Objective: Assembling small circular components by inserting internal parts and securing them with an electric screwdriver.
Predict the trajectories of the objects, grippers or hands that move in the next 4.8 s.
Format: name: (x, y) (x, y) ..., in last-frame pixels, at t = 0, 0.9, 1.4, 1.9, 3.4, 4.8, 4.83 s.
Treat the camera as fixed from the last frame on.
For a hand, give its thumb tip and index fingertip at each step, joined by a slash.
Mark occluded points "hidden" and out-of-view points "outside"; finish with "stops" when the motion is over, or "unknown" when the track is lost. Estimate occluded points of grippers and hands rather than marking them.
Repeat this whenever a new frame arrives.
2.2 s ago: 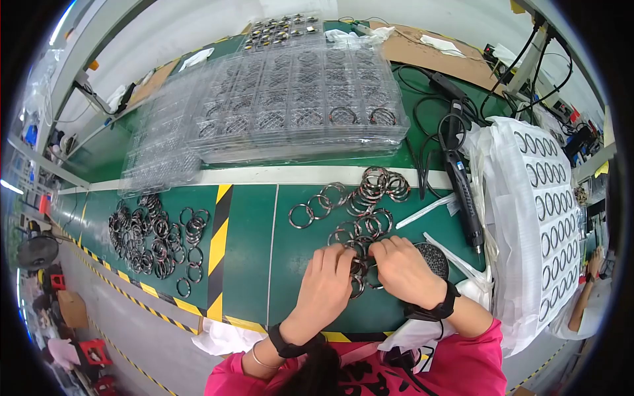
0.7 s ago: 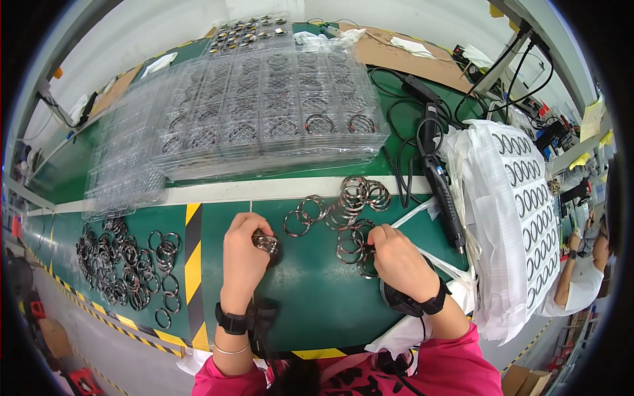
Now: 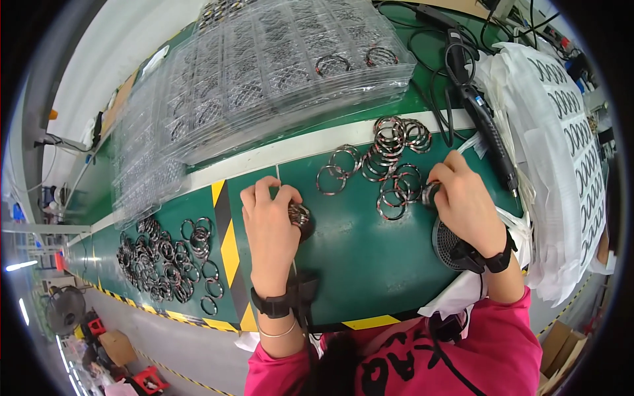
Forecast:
bunch of dark metal rings: (298, 215) (349, 165) (314, 156) (291, 154) (238, 69) (168, 123) (169, 119)
bunch of dark metal rings: (430, 195) (401, 204) (414, 192) (424, 183) (288, 35) (384, 39) (383, 39)
left hand: (281, 215)/(292, 197) (335, 160)/(344, 160) (317, 150)/(322, 135) (293, 147)/(298, 129) (225, 74)/(226, 54) (159, 134)/(161, 121) (160, 130)/(161, 118)
right hand: (446, 195)/(437, 186) (415, 199)/(409, 177) (422, 190)/(414, 178) (441, 180)/(421, 171) (285, 28)/(285, 24) (389, 39)/(377, 21) (387, 37)/(378, 21)

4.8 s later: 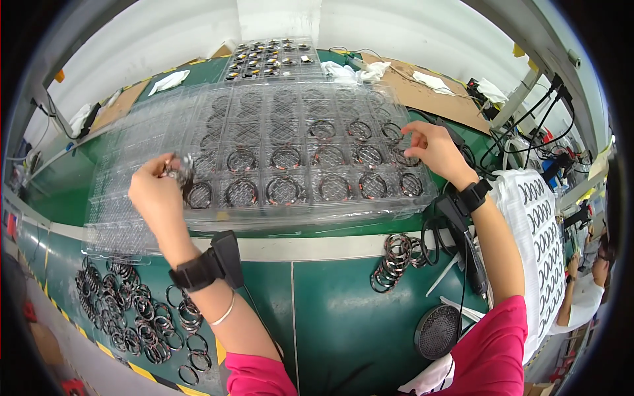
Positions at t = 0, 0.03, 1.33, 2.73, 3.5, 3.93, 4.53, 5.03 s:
bunch of dark metal rings: (178, 171) (180, 167) (233, 137) (223, 111) hidden hidden hidden hidden
bunch of dark metal rings: (404, 249) (404, 249) (389, 258) (406, 257) (410, 229) (265, 88) (269, 82) (323, 85)
left hand: (166, 179)/(170, 164) (167, 176)/(171, 160) (224, 131)/(236, 123) (222, 103)/(222, 99) (202, 108)/(190, 105) (89, 196)/(110, 174) (43, 268)/(46, 251) (43, 261)/(47, 243)
right hand: (408, 155)/(403, 134) (408, 153)/(404, 136) (396, 260)/(380, 241) (416, 253)/(406, 245) (423, 224)/(408, 212) (272, 82)/(270, 83) (276, 69)/(278, 70) (323, 77)/(331, 77)

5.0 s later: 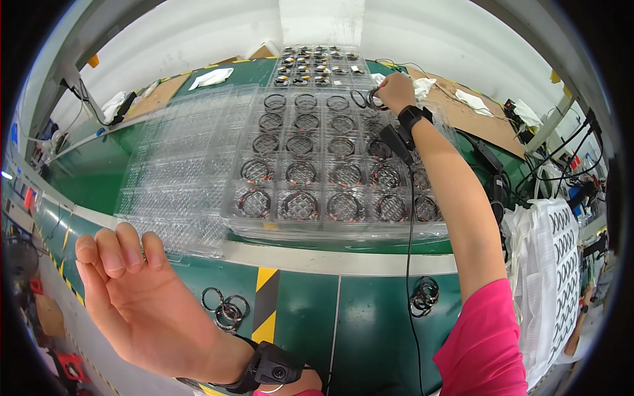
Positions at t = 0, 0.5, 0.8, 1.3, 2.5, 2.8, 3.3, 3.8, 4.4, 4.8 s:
bunch of dark metal rings: (373, 99) (414, 104) (435, 111) (410, 120) hidden hidden hidden hidden hidden hidden
small bunch of dark metal rings: (424, 296) (424, 296) (424, 296) (424, 296) (424, 296) (424, 296) (424, 296) (424, 296) (413, 299) (408, 307)
clear plastic compartment tray: (183, 162) (183, 162) (183, 162) (183, 162) (183, 162) (183, 162) (177, 165) (367, 165) (353, 151) (353, 151)
left hand: (79, 271)/(86, 252) (84, 265)/(92, 245) (84, 260)/(94, 239) (82, 255)/(93, 229) (79, 266)/(84, 253) (164, 210)/(155, 192) (187, 220)/(187, 211) (249, 226)/(252, 215) (254, 218)/(260, 202) (259, 216)/(260, 199)
right hand: (373, 92)/(381, 92) (410, 98)/(419, 99) (430, 104)/(437, 105) (407, 116)/(407, 113) (430, 309)/(419, 287) (419, 252)/(412, 223) (392, 139)/(389, 127) (500, 244)/(499, 229) (416, 305)/(414, 285) (406, 318)/(403, 287)

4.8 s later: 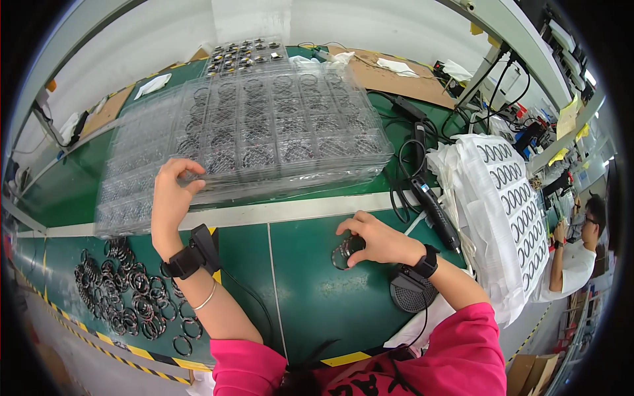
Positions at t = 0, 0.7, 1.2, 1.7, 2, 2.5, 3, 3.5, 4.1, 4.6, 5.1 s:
small bunch of dark metal rings: (348, 251) (350, 249) (293, 122) (310, 117) (341, 119) hidden hidden hidden hidden hidden hidden
cluster of loose metal rings: (187, 282) (187, 282) (187, 282) (187, 282) (187, 282) (187, 282) (187, 282) (187, 282) (186, 307) (208, 300) (279, 273)
left hand: (196, 187)/(195, 171) (167, 162)/(166, 161) (171, 159)/(171, 158) (166, 165)/(165, 165) (172, 162)/(171, 162) (163, 159)/(159, 155) (135, 323)/(124, 322) (200, 341)/(189, 331) (195, 317)/(159, 307) (228, 310)/(190, 297) (305, 301)/(278, 281)
right hand: (349, 263)/(338, 233) (359, 243)/(352, 234) (301, 118)/(299, 109) (314, 109)/(314, 104) (345, 113)/(347, 109) (321, 141)/(322, 114) (324, 142)/(319, 122) (226, 269)/(203, 256) (195, 305)/(170, 284) (221, 300)/(198, 284) (310, 295)/(287, 270)

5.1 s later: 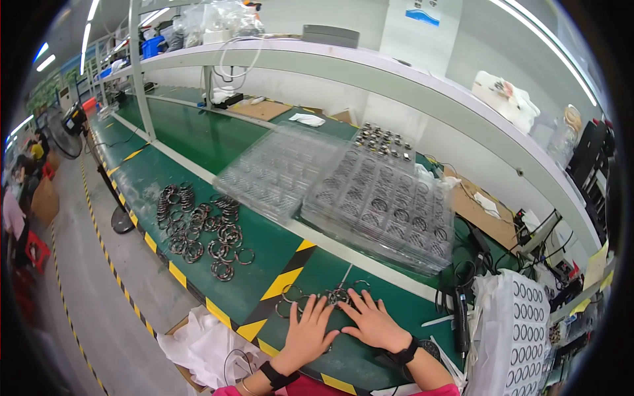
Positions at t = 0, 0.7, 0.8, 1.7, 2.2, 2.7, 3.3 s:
cluster of loose metal rings: (337, 299) (355, 309) (357, 309) stops
cluster of loose metal rings: (226, 247) (224, 252) (227, 252) (274, 289) (286, 294) stops
stack of dark metal rings: (227, 207) (227, 207) (227, 207) (227, 207) (227, 207) (229, 214) (265, 240)
left hand: (335, 332)/(328, 306) (233, 244)/(226, 220) (236, 247)/(231, 224) (247, 254)/(243, 232) (281, 276)/(282, 254) (233, 225)/(230, 204) (250, 248)/(245, 224)
right hand: (341, 331)/(338, 304) (368, 334)/(372, 308) (369, 335)/(372, 309) (372, 337)/(373, 310) (376, 336)/(375, 310) (377, 339)/(377, 312) (384, 328)/(379, 305)

